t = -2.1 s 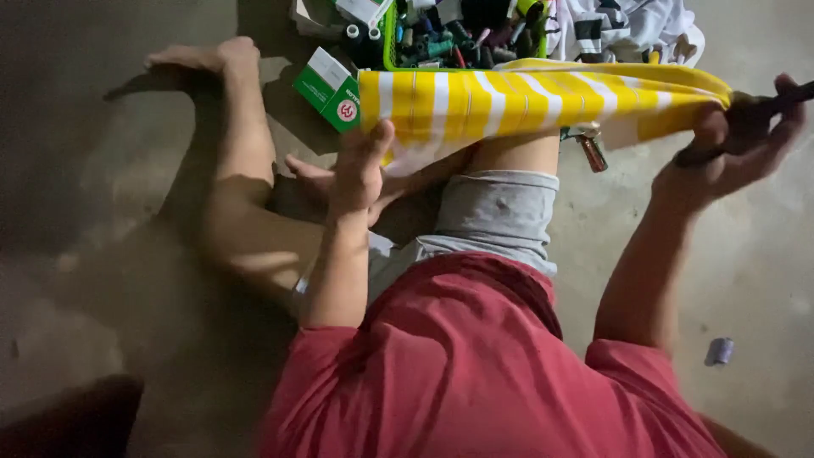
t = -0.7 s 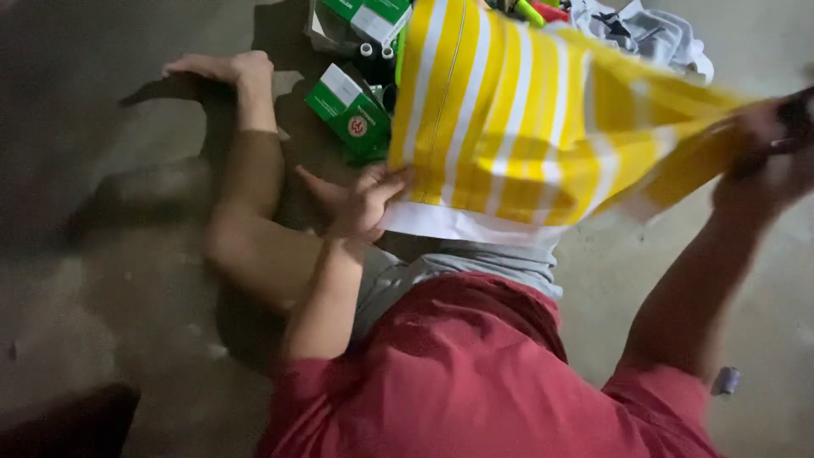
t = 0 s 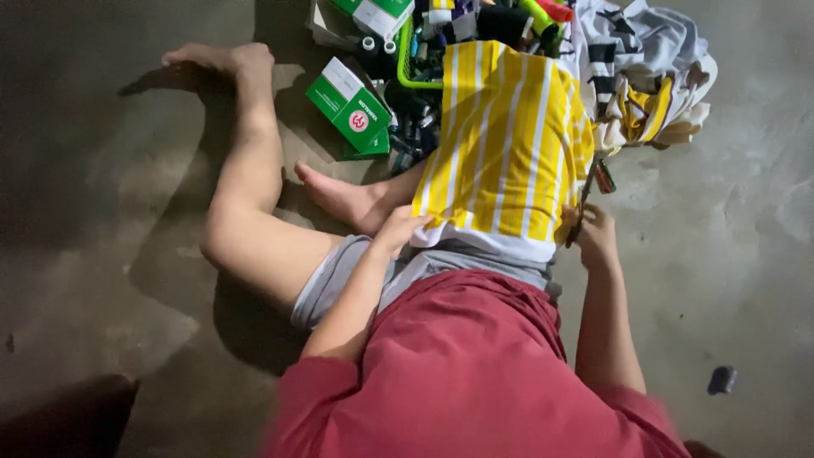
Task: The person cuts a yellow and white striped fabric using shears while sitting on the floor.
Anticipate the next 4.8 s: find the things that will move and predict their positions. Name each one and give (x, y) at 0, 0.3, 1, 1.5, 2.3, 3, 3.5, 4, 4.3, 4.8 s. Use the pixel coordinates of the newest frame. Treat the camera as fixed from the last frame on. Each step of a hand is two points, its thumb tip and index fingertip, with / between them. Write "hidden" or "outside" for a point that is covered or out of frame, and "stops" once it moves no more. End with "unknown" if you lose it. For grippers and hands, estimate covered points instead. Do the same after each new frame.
yellow and white striped fabric: (506, 146) (514, 122) (498, 154) (492, 149) (535, 134) (507, 154) (505, 152) (511, 141) (513, 135) (509, 143)
black shears: (584, 201) (649, 113) (629, 162) (580, 206) (747, 108) (578, 202) (552, 237) (565, 188) (551, 188) (573, 194)
left hand: (441, 216)/(438, 211) (438, 137)/(440, 125) (414, 224)/(418, 217) (421, 226)/(417, 221) (433, 157)/(432, 127) (459, 247)/(472, 228) (458, 224)/(467, 213) (468, 205)/(489, 179) (471, 174)/(487, 152) (473, 214)/(479, 179)
right hand: (563, 201)/(576, 202) (608, 124)/(632, 118) (604, 190)/(629, 171) (552, 203)/(577, 208) (677, 132)/(721, 115) (548, 220)/(592, 185) (523, 245)/(549, 228) (537, 196)/(576, 184) (517, 214)/(540, 189) (546, 181)/(559, 180)

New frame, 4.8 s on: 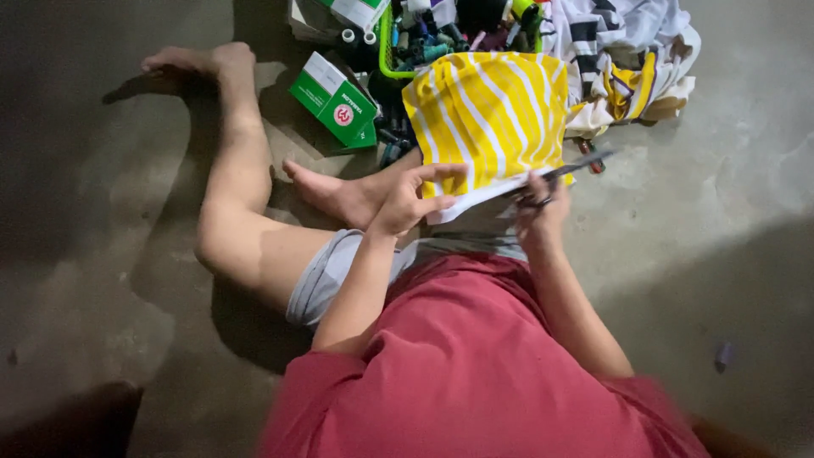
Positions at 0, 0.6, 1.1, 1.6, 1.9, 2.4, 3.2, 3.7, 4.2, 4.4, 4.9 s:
yellow and white striped fabric: (490, 127) (490, 112) (486, 112) (483, 114) stops
black shears: (557, 176) (507, 217) (467, 226) (463, 222) (462, 227) (461, 222) (464, 228) (465, 224) (465, 218) stops
left hand: (458, 200)/(461, 164) (450, 142)/(452, 92) (453, 146)/(453, 90) (449, 164)/(448, 102) (448, 170)/(447, 102) (449, 171)/(450, 101) (449, 163)/(452, 110) (451, 168)/(459, 116) (455, 177)/(465, 122) (453, 186)/(465, 120) (453, 184)/(461, 116)
right hand: (530, 164)/(543, 162) (498, 250)/(496, 225) (471, 271)/(452, 243) (453, 261)/(450, 234) (448, 262)/(451, 236) (445, 261)/(448, 238) (447, 269)/(451, 244) (451, 265)/(453, 238) (448, 259)/(453, 232) (449, 254)/(455, 233) (447, 250)/(453, 229)

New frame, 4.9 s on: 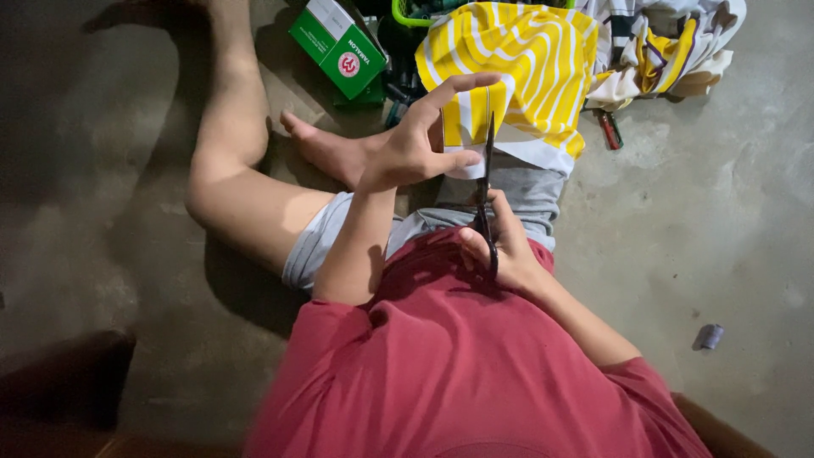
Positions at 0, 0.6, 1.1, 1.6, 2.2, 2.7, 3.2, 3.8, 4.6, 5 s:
black shears: (485, 191) (483, 192) (482, 192) (542, 177) (583, 113) (655, 138) (540, 176) (491, 200) (501, 204) (494, 214)
left hand: (477, 158)/(495, 80) (474, 158)/(490, 77) (475, 158)/(486, 75) (472, 159)/(493, 77) (458, 152)/(468, 135) (453, 161)/(476, 132) (463, 142)/(469, 101) (469, 130)/(483, 77) (479, 139)/(487, 67) (441, 123)/(461, 70)
right hand: (462, 228)/(469, 205) (459, 228)/(470, 202) (457, 229)/(470, 205) (515, 187)/(526, 182) (543, 131)/(576, 112) (602, 132)/(646, 129) (519, 203)/(523, 175) (488, 238)/(473, 203) (489, 248)/(482, 207) (482, 255)/(479, 211)

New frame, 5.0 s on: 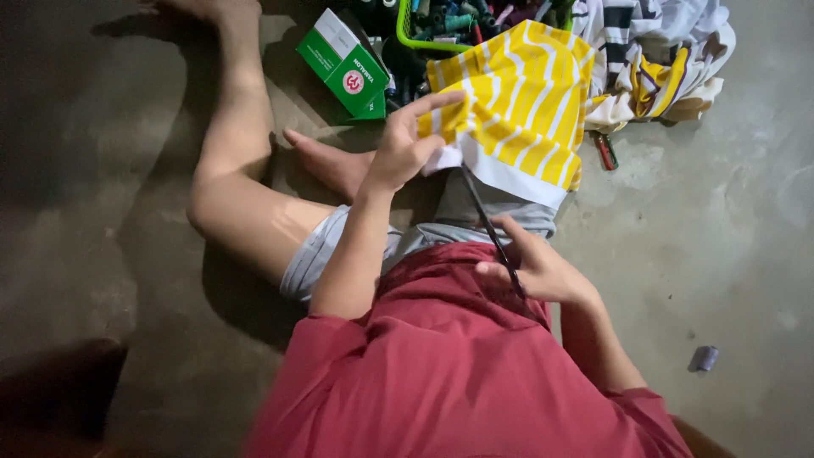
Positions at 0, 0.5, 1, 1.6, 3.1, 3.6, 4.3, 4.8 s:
yellow and white striped fabric: (515, 107) (509, 117) (506, 130) (524, 120) (515, 83) (499, 18) outside outside
black shears: (491, 232) (555, 166) (620, 163) (492, 233) (470, 171) (466, 111) (465, 106) (464, 103)
left hand: (441, 142)/(462, 93) (455, 214)/(470, 197) (447, 177)/(452, 133) (468, 147)/(475, 92) (459, 135)/(455, 39) (454, 63)/outside (449, 35)/outside (448, 39)/outside
right hand: (480, 271)/(477, 227) (522, 191)/(560, 170) (571, 192)/(625, 153) (499, 269)/(468, 238) (452, 206)/(453, 169) (442, 146)/(451, 113) (438, 144)/(453, 112) (434, 144)/(450, 111)

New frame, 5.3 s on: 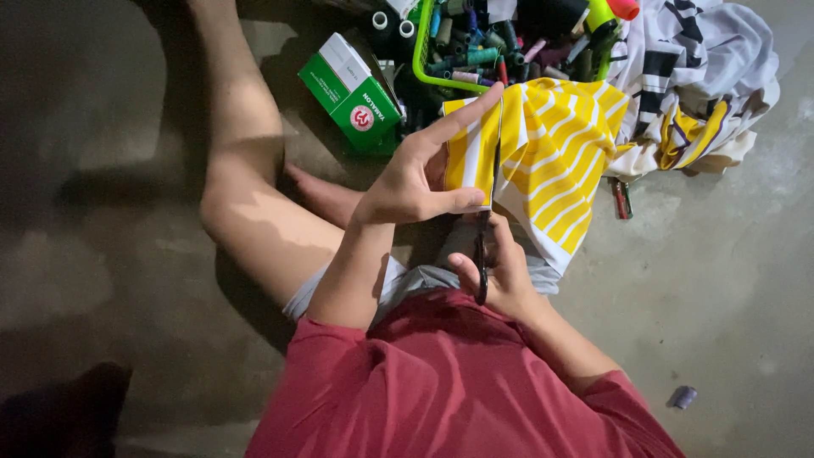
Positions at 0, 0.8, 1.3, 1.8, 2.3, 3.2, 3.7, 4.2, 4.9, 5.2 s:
yellow and white striped fabric: (544, 155) (526, 156) (527, 150) (536, 146) (553, 143) (548, 148) (548, 149) (548, 148) (546, 148) (541, 148)
black shears: (487, 211) (544, 205) (579, 204) (654, 196) (507, 233) (494, 216) (492, 213) (492, 211) (490, 211) (485, 224)
left hand: (485, 195)/(493, 94) (457, 174)/(455, 162) (424, 192)/(438, 194) (451, 168)/(472, 139) (486, 141)/(500, 86) (483, 177)/(488, 81) (481, 185)/(476, 82) (483, 190)/(478, 83) (482, 193)/(469, 82) (473, 189)/(460, 77)
right hand: (453, 257)/(470, 215) (508, 224)/(552, 209) (564, 201)/(592, 174) (615, 203)/(654, 189) (493, 280)/(483, 229) (472, 254)/(478, 223) (466, 251)/(474, 221) (465, 250)/(474, 223) (464, 254)/(472, 221) (460, 265)/(468, 230)

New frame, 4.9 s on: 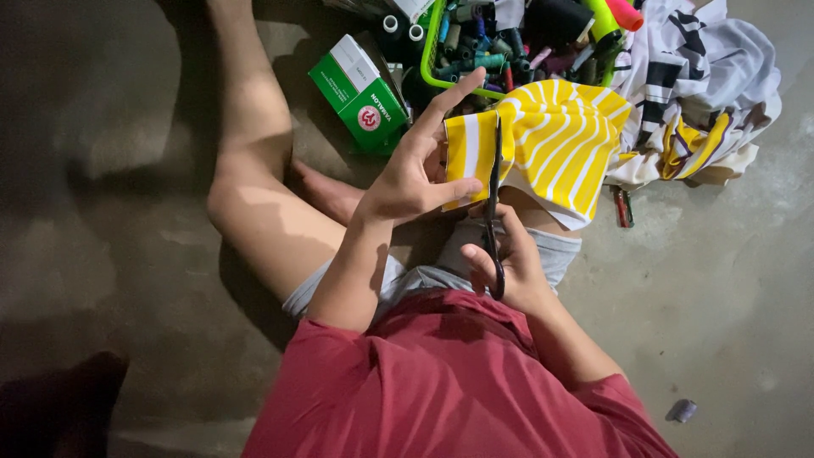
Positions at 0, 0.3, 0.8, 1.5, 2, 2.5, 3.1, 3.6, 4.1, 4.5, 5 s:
yellow and white striped fabric: (547, 144) (542, 144) (523, 154) (536, 161) (541, 164) (532, 168) (523, 173) (536, 172) (533, 176) (539, 176) (541, 174)
black shears: (491, 207) (486, 221) (576, 188) (622, 275) (491, 209) (525, 185) (535, 186) (531, 191) (550, 202) (553, 199) (520, 206)
left hand: (483, 187)/(474, 78) (475, 183)/(466, 73) (463, 252)/(479, 203) (447, 189)/(454, 181) (453, 238)/(464, 230) (413, 292)/(408, 281) (367, 336)/(382, 317) (321, 308)/(337, 312) (314, 259)/(301, 257) (358, 308)/(325, 277) (478, 198)/(478, 213)
right hand: (464, 248)/(473, 217) (460, 260)/(469, 226) (540, 203)/(584, 190) (582, 259)/(624, 265) (451, 227)/(479, 201) (477, 205)/(511, 179) (485, 210)/(521, 178) (484, 210)/(514, 189) (498, 228)/(530, 199) (500, 230)/(530, 198) (478, 233)/(515, 189)

